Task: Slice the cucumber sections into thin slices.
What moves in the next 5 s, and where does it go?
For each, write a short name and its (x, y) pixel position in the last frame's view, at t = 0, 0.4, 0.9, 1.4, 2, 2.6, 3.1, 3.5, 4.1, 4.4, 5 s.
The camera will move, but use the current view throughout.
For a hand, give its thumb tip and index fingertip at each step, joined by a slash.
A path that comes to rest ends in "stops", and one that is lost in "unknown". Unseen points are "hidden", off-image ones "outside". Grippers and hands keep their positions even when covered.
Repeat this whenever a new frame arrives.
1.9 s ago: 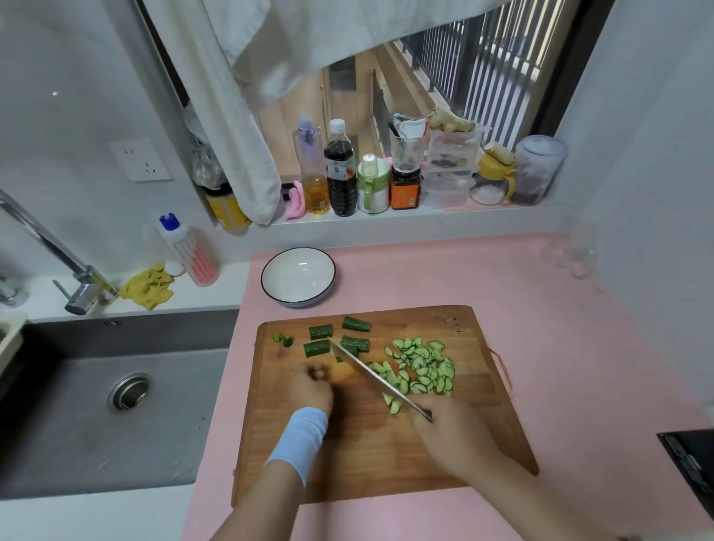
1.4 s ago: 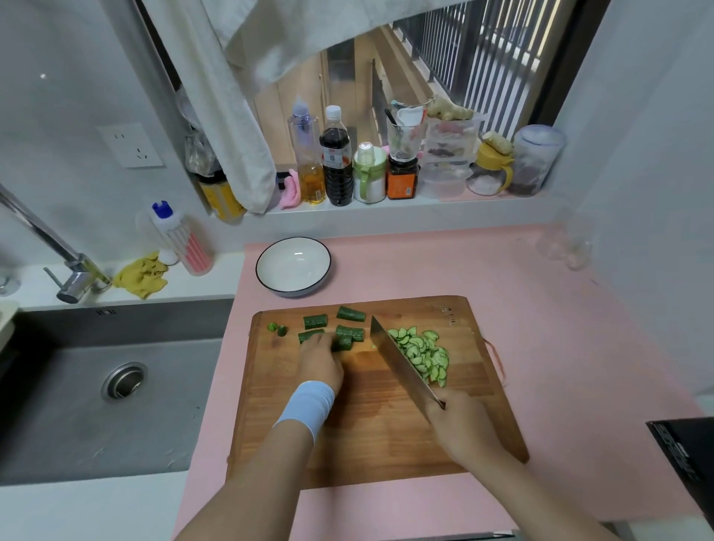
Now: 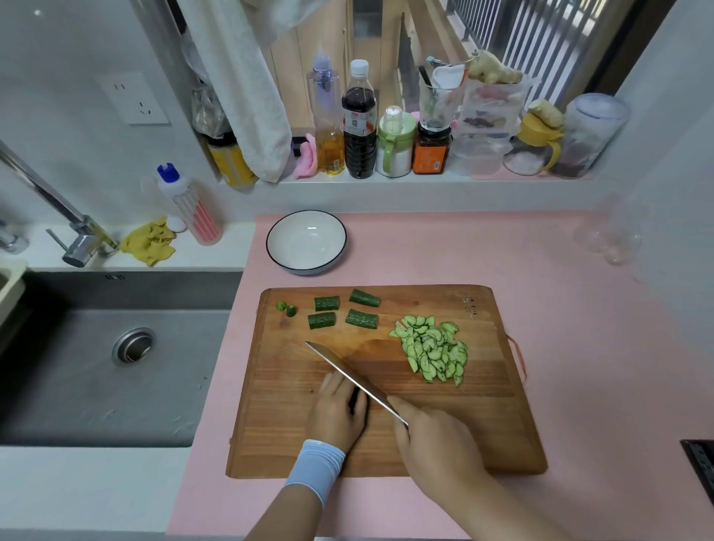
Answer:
steel kitchen cleaver: (363, 386) (366, 389) (365, 371) (363, 387) (361, 373) (367, 382) (373, 387) (355, 367) (369, 385) (357, 373) (360, 383)
left hand: (360, 391)/(362, 379) (360, 392)/(363, 380) (360, 388)/(360, 389) (359, 389)/(361, 389) (360, 388)/(361, 389) (360, 389)/(360, 391) (360, 393)/(360, 391) (359, 393)/(359, 390) (359, 394)/(359, 393) (358, 390)/(359, 390) (359, 397)/(358, 397)
right hand: (394, 412)/(385, 384) (398, 414)/(388, 387) (394, 397)/(380, 414) (394, 410)/(381, 385) (391, 398)/(379, 402) (397, 408)/(384, 402) (401, 413)/(403, 438) (381, 393)/(373, 395) (399, 412)/(393, 441) (383, 397)/(376, 409) (392, 407)/(379, 395)

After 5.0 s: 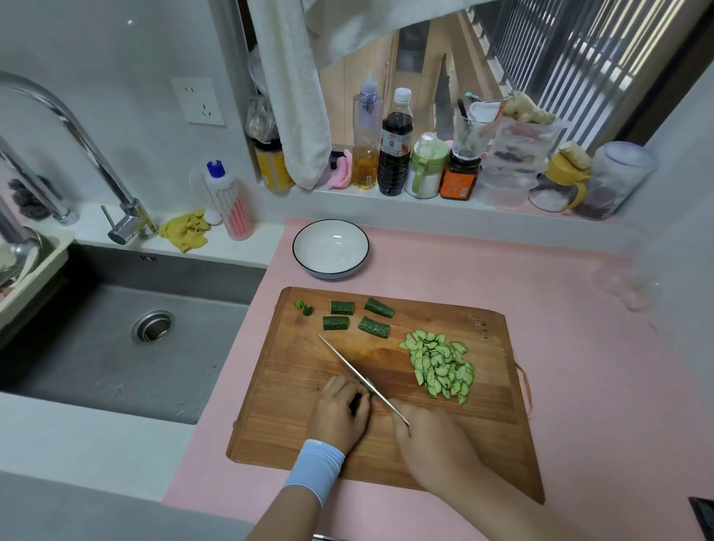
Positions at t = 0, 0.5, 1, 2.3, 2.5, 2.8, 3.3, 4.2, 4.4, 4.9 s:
right hand: (395, 411)/(383, 399) (388, 406)/(379, 407) (393, 411)/(382, 402) (403, 419)/(390, 409) (400, 418)/(391, 417) (388, 404)/(379, 411) (401, 424)/(387, 409) (389, 411)/(377, 403) (401, 420)/(390, 418) (392, 413)/(391, 429)

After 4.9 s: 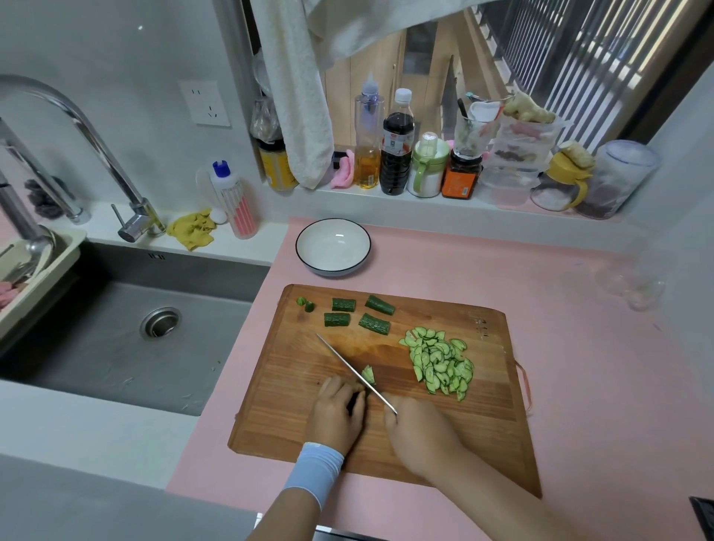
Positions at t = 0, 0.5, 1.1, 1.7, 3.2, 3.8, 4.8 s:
steel kitchen cleaver: (361, 378) (363, 382) (360, 376) (366, 388) (368, 391) (357, 385) (350, 387)
left hand: (359, 392)/(360, 393) (359, 394)/(358, 397) (358, 391)/(359, 394) (356, 393)/(355, 398) (356, 398)/(355, 399) (355, 397)/(354, 398) (348, 402)/(348, 403)
right hand: (389, 406)/(388, 422) (392, 410)/(382, 410) (388, 405)/(388, 425) (396, 416)/(386, 416) (396, 422)/(401, 445) (386, 410)/(389, 434) (376, 417)/(366, 421)

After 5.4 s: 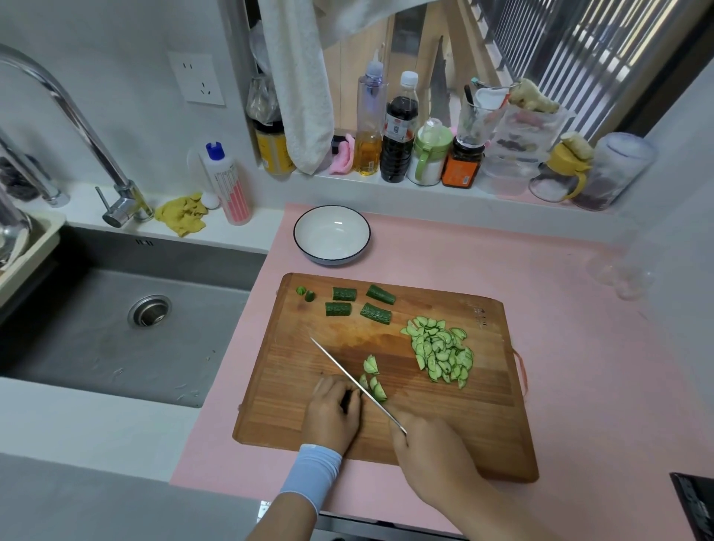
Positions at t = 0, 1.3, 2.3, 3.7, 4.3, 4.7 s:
right hand: (394, 417)/(389, 423) (396, 422)/(404, 451) (395, 424)/(404, 451) (386, 416)/(391, 438) (389, 421)/(388, 446) (390, 422)/(391, 446)

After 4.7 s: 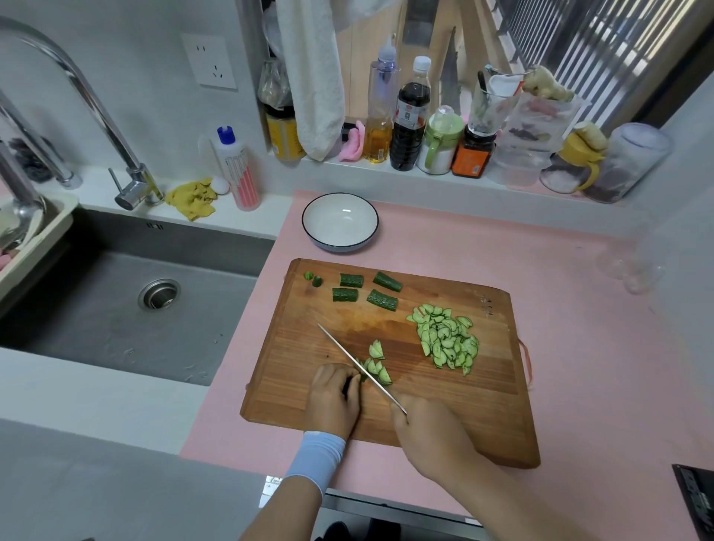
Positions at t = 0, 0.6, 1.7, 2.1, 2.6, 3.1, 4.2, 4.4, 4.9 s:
steel kitchen cleaver: (367, 374) (364, 373) (363, 370) (374, 379) (365, 371) (364, 370) (358, 364) (357, 359) (393, 351)
left hand: (352, 379)/(353, 380) (352, 381)/(352, 382) (352, 381)/(354, 381) (352, 381)/(354, 381) (352, 381)/(355, 380) (353, 382)/(354, 381) (352, 379)/(353, 379) (352, 380)/(354, 377) (290, 325)/(304, 311)
right hand: (395, 403)/(396, 426) (392, 402)/(386, 417) (391, 397)/(395, 420) (402, 409)/(413, 436) (394, 399)/(404, 424) (391, 398)/(401, 421) (386, 390)/(396, 413) (383, 385)/(393, 407) (431, 364)/(415, 338)

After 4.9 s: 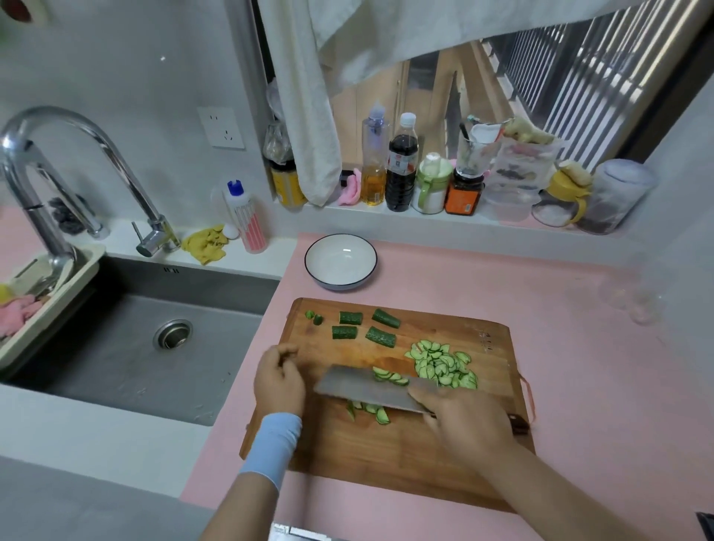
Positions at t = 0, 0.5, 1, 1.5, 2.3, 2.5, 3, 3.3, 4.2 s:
steel kitchen cleaver: (385, 390) (418, 402) (433, 394) (422, 393) (396, 373) (393, 373) (344, 416) (364, 421) (443, 355)
large pile of cucumber slices: (443, 366) (443, 366) (443, 366) (443, 366) (443, 366) (443, 366) (443, 366) (443, 366) (459, 368)
small batch of cucumber slices: (376, 407) (405, 380) (404, 366) (399, 368) (378, 400) (385, 398) (384, 397) (390, 393) (423, 375)
left hand: (286, 365)/(300, 352) (402, 371)/(401, 364) (401, 355)/(396, 363) (382, 374)/(408, 374) (363, 395)/(360, 390) (359, 374)/(368, 372) (288, 363)/(304, 370) (321, 372)/(329, 367) (376, 340)/(383, 326)
right hand: (422, 403)/(406, 376) (472, 450)/(449, 423) (470, 399)/(449, 376) (466, 400)/(448, 394) (422, 405)/(410, 388) (416, 409)/(399, 407) (359, 454)/(366, 424) (361, 493)/(371, 454) (468, 384)/(468, 412)

